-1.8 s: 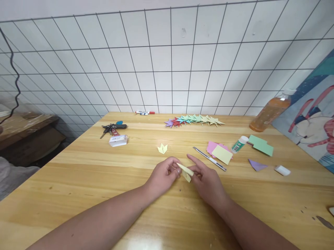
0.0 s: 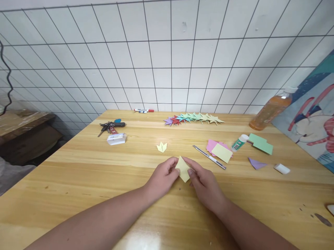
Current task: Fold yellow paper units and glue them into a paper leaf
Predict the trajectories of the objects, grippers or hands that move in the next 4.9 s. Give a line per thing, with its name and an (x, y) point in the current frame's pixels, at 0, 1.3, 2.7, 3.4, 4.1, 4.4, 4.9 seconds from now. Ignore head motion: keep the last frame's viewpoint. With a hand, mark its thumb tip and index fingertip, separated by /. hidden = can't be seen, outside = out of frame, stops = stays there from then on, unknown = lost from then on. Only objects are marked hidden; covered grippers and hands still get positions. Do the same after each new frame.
folded yellow paper: (183, 169) (187, 167) (182, 172) (187, 173) (186, 179) stops
left hand: (179, 171)/(184, 169) (185, 173)/(182, 179) (182, 166)/(180, 171) (185, 179)/(180, 184) (184, 172)/(182, 171) (183, 170)/(183, 173) (186, 172)/(184, 176)
right hand: (189, 170)/(181, 158) (186, 170)/(186, 171) (185, 175)/(185, 180) (190, 167)/(191, 172) (187, 175)/(187, 177) (188, 171)/(187, 174) (189, 173)/(184, 173)

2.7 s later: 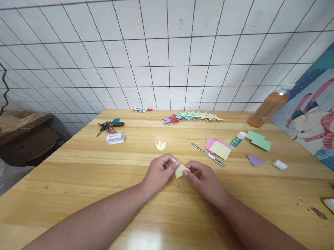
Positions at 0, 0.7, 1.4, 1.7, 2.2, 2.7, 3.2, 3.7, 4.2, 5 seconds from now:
folded yellow paper: (180, 169) (185, 170) (184, 177) stops
left hand: (180, 163)/(178, 169) (184, 177)/(178, 182) (182, 169)/(181, 169) (181, 168)/(182, 171) (184, 169)/(182, 174) (183, 166)/(181, 172) (183, 168)/(180, 172) (182, 170)/(182, 173) stops
right hand: (183, 173)/(184, 177) (188, 164)/(189, 170) (185, 172)/(186, 175) (187, 169)/(185, 172) (187, 171)/(183, 171) (190, 171)/(183, 173) (187, 170)/(182, 167) (185, 169)/(185, 175) (183, 173)/(185, 177) (186, 170)/(186, 174)

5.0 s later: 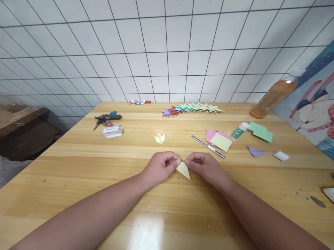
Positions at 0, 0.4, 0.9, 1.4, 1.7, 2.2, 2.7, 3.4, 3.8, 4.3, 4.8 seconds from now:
folded yellow paper: (183, 169) (184, 168) (184, 164) (182, 166) (183, 168) (185, 170) (186, 171) (183, 157) (182, 153) (183, 152) (186, 153)
right hand: (185, 162)/(185, 166) (185, 161)/(185, 165) (186, 161)/(185, 161) (185, 162)/(184, 162) (185, 162)/(185, 163) (186, 161)/(187, 166) (186, 159)/(188, 166) (192, 159)/(189, 148) (185, 166)/(177, 166) (183, 159)/(186, 161) (185, 158)/(190, 163)

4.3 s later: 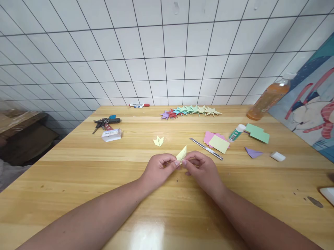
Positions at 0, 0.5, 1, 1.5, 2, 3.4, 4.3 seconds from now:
folded yellow paper: (182, 155) (184, 156) (184, 156) (180, 153) (182, 156) (183, 162) (180, 161)
right hand: (182, 161)/(185, 163) (184, 161)/(188, 165) (183, 161)/(189, 165) (181, 161)/(183, 157) (181, 163)/(187, 168) (185, 162)/(188, 167) (183, 165)/(186, 171)

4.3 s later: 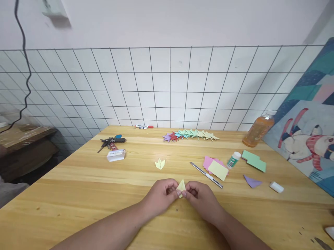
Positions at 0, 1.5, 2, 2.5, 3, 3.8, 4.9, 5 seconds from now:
folded yellow paper: (181, 187) (182, 186) (179, 189) (178, 189) (176, 189) (176, 184) stops
right hand: (184, 192)/(187, 199) (182, 194)/(183, 186) (187, 192)/(181, 188) (184, 191)/(185, 190) (190, 197)/(178, 192) (185, 192)/(182, 180) (183, 190)/(182, 194) (183, 190)/(182, 191)

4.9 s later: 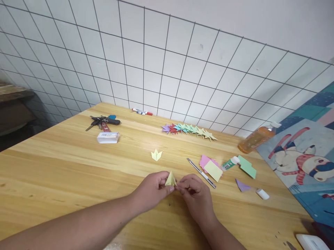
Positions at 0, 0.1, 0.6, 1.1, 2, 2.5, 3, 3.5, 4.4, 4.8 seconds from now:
folded yellow paper: (171, 181) (171, 180) (170, 180) (171, 182) (177, 186) (176, 186) (175, 181) (176, 183) (176, 199) (177, 192)
left hand: (177, 188)/(176, 188) (177, 187)/(177, 186) (174, 185)/(174, 167) (172, 188)/(172, 164) (171, 193)/(173, 161) (170, 190)/(173, 161) (173, 177)/(164, 155) (175, 184)/(170, 189) (175, 189)/(174, 190) (174, 188)/(174, 188)
right hand: (179, 186)/(178, 190) (179, 186)/(178, 187) (178, 188)/(175, 189) (177, 187)/(175, 185) (182, 182)/(184, 190) (181, 182)/(182, 188) (180, 184)/(184, 194) (180, 189)/(179, 183) (180, 186)/(175, 187) (174, 197)/(172, 187)

